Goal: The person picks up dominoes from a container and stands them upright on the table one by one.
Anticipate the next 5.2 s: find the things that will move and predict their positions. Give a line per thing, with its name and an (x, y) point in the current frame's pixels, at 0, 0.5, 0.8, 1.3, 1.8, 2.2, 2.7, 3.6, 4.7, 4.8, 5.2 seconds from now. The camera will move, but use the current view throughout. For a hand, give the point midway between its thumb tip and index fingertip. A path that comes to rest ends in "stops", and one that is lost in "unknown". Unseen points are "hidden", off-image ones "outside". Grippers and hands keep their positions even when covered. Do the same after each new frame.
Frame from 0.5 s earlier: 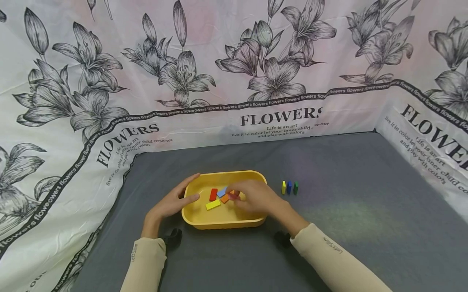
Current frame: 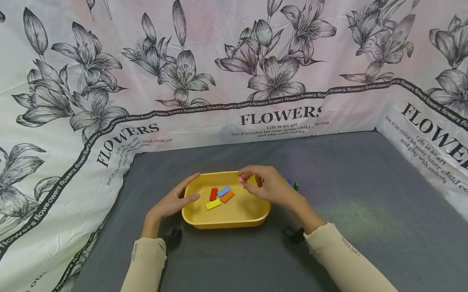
pink domino: (241, 179) (259, 172) (274, 167) (291, 167) (304, 169) (305, 175) (305, 181) (302, 186) stops
right hand: (244, 182) (261, 173) (276, 168) (292, 168) (305, 170) (307, 174) (307, 179) (305, 185) stops

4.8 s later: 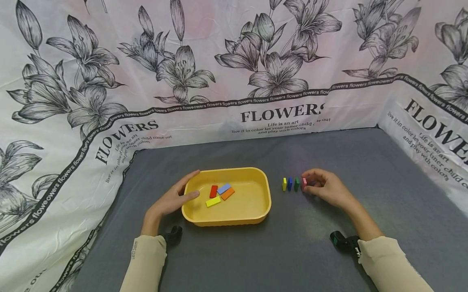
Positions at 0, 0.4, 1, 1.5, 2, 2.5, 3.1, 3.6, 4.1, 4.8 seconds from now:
right hand: (306, 183) (305, 181) (304, 175) (294, 170) (272, 173) (253, 179) (242, 183) (235, 187) (230, 193) (230, 198)

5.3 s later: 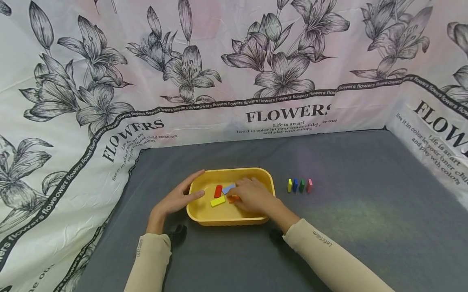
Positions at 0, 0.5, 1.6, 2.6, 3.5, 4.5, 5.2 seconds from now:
orange domino: (234, 199) (234, 197) (234, 193) (241, 185) (263, 173) (312, 163) (320, 177)
right hand: (234, 201) (235, 199) (232, 195) (241, 187) (263, 174) (312, 163) (321, 176)

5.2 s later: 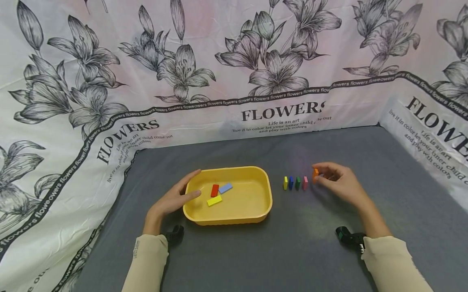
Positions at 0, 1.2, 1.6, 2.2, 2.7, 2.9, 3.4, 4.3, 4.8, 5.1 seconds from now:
right hand: (316, 173) (312, 181) (311, 182) (311, 181) (312, 181) (313, 181) (314, 172) (263, 170) (237, 181) (233, 184)

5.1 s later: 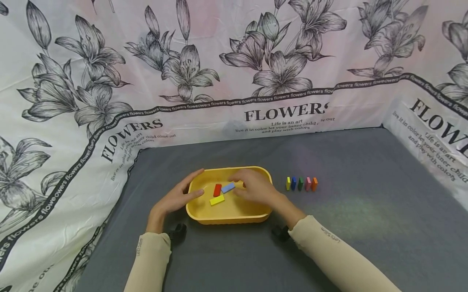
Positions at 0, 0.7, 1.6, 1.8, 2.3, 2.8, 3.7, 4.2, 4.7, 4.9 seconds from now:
light blue domino: (228, 188) (227, 188) (227, 192) (227, 193) (232, 194) (235, 191) (239, 178) (244, 173) (256, 167) (263, 164)
right hand: (235, 184) (228, 188) (228, 193) (229, 194) (236, 195) (238, 192) (241, 179) (247, 174) (258, 168) (266, 165)

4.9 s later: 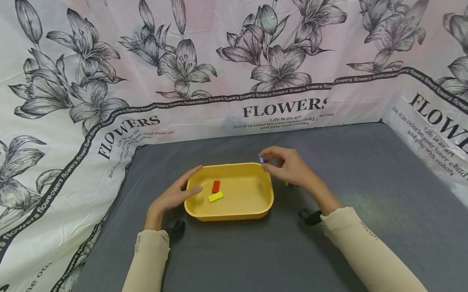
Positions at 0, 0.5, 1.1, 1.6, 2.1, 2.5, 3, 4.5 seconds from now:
light blue domino: (262, 161) (285, 153) (310, 153) (322, 164) (320, 178) (320, 178) (320, 179) hidden
right hand: (264, 162) (287, 155) (311, 154) (323, 165) (323, 175) (322, 176) (322, 177) (296, 167)

